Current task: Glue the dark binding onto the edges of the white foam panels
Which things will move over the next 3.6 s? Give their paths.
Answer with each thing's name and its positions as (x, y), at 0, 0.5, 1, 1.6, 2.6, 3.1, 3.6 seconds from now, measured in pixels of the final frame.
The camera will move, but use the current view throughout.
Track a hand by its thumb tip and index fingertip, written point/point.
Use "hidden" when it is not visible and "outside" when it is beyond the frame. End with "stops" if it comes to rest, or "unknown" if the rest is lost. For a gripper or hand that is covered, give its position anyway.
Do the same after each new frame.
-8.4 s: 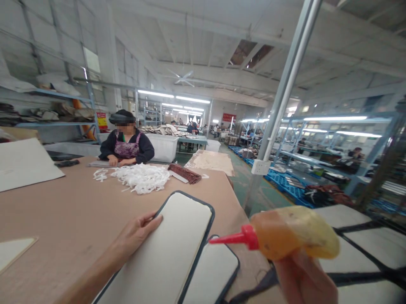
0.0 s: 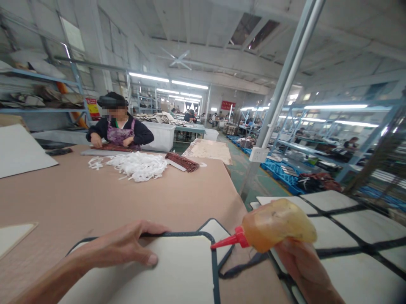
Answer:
glue bottle with red nozzle: (274, 226) (277, 229) (278, 240) (282, 249) (273, 234) (262, 226) (250, 225)
white foam panel with dark binding: (155, 277) (150, 281) (143, 281) (138, 282) (163, 234) (174, 224) (174, 226)
left hand: (159, 263)/(174, 237) (157, 263)/(177, 237) (156, 254)/(177, 233) (155, 245)/(175, 228) (160, 218)/(172, 209) (167, 213)/(176, 207) (170, 210)/(176, 206)
right hand: (279, 235)/(274, 214) (284, 240)/(275, 215) (281, 247)/(278, 226) (291, 245)/(283, 216) (275, 245)/(285, 218) (261, 238)/(278, 217) (250, 233)/(261, 211)

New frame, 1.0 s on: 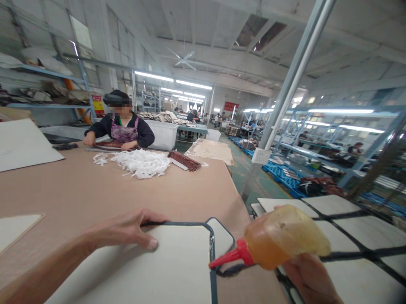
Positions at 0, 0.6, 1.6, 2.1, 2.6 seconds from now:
glue bottle with red nozzle: (279, 238) (283, 247) (275, 233) (264, 224) (252, 223)
white foam panel with dark binding: (149, 270) (144, 271) (167, 228) (177, 219) (177, 222)
left hand: (161, 246)/(181, 227) (160, 237)/(179, 223) (164, 212)/(175, 205) (171, 208)/(179, 203) (174, 205)/(179, 203)
right hand: (282, 245)/(279, 225) (292, 242)/(285, 215) (276, 243)/(286, 218) (262, 236)/(280, 216) (252, 230)/(263, 209)

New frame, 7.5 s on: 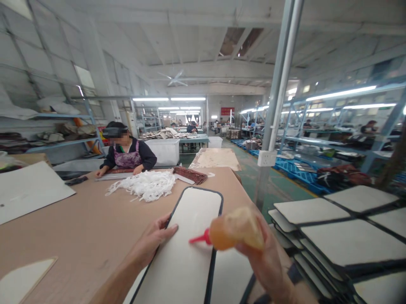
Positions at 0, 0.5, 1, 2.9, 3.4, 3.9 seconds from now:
glue bottle with red nozzle: hidden hidden (234, 277) (271, 299) (264, 268) (269, 245)
white foam panel with dark binding: (185, 247) (185, 245) (179, 256) (169, 261) (166, 263) (171, 247)
left hand: (184, 226)/(184, 213) (180, 226)/(180, 213) (176, 228)/(176, 214) (165, 223)/(166, 215) (164, 224)/(165, 217) (161, 227)/(160, 217)

